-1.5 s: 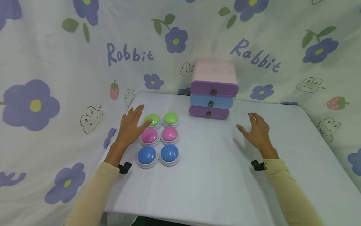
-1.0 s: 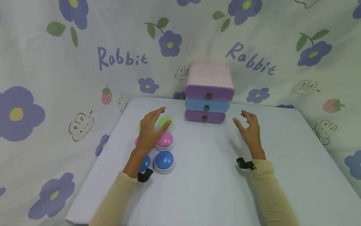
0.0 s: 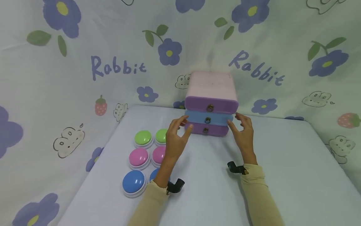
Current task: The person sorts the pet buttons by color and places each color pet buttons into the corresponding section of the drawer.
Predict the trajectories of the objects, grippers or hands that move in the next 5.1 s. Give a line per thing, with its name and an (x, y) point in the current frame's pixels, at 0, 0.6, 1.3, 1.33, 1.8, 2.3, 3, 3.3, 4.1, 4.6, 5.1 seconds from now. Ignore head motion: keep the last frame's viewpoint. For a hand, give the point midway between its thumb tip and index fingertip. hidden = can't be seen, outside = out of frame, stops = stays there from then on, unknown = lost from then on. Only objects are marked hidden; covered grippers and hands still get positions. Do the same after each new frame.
purple drawer with ring pull: (211, 105) (211, 105) (211, 105) (211, 105) (212, 105) (212, 108) (212, 109) (212, 110) (212, 112) stops
left hand: (185, 121) (197, 114) (205, 111) (205, 111) (206, 113) (204, 115) (203, 118) (203, 119) (204, 123) (205, 125) (205, 127)

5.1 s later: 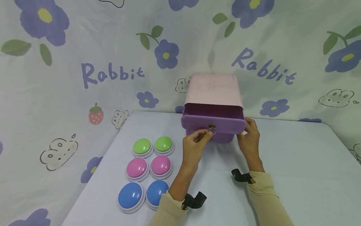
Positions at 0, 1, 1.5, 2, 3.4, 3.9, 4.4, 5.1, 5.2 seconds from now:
purple drawer with ring pull: (213, 120) (213, 121) (214, 122) (214, 123) (214, 125) stops
left hand: (206, 133) (206, 136) (205, 137) (206, 138) (207, 143) (207, 143) (207, 146) (206, 149) (206, 150)

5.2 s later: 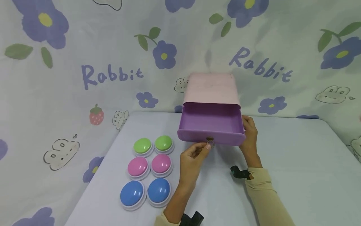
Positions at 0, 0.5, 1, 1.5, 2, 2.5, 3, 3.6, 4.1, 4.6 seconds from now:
blue pet button: (133, 194) (133, 194) (133, 194) (132, 191) (130, 192) (136, 180) (144, 162) (157, 139) (167, 125) (179, 116)
left hand: (204, 147) (167, 169) (121, 194) (122, 195) (123, 195) (127, 183) (134, 166) (146, 143) (159, 127) (170, 117)

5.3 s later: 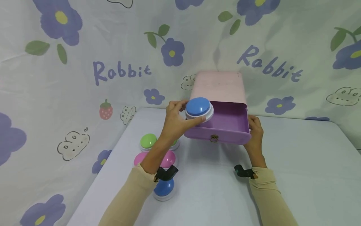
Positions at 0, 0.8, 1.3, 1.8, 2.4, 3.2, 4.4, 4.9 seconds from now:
blue pet button: (199, 109) (205, 120) stops
blue pet button: (164, 188) (164, 188) (164, 188) (164, 188) (163, 184) (160, 173) (183, 121) (208, 112)
left hand: (190, 108) (171, 131) (159, 156) (156, 175) (157, 185) (153, 175) (176, 121) (203, 112)

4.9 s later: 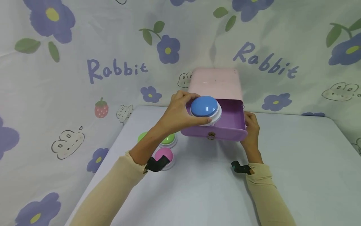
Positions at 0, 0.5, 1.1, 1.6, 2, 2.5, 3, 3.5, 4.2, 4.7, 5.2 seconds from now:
purple drawer with ring pull: (214, 126) (214, 126) (214, 126) (214, 126) (214, 126) (214, 126) (214, 122) (213, 122) (213, 120) (212, 117) (212, 114)
blue pet button: (202, 117) (202, 117) (202, 117) (202, 117) (202, 117) (202, 117) (202, 117) (202, 117) (201, 114) (201, 109) (201, 106)
blue pet button: (205, 109) (223, 108) (227, 121) (227, 121) (227, 121) (227, 121) (227, 121) (227, 121) (227, 118) (226, 112) (226, 108)
left hand: (200, 109) (219, 107) (225, 109) (209, 119) (198, 138) (201, 144) (206, 140) (206, 139) (204, 135) (204, 127) (204, 123)

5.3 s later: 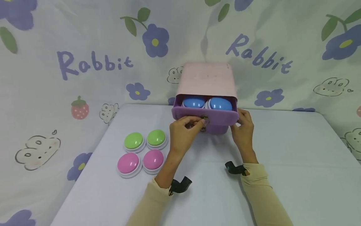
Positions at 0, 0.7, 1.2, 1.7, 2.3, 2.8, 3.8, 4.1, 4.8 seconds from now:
purple drawer with ring pull: (205, 112) (205, 108) (206, 105) (206, 102) stops
left hand: (197, 122) (197, 115) (198, 110) (198, 107) (200, 110) (196, 120) (198, 123) stops

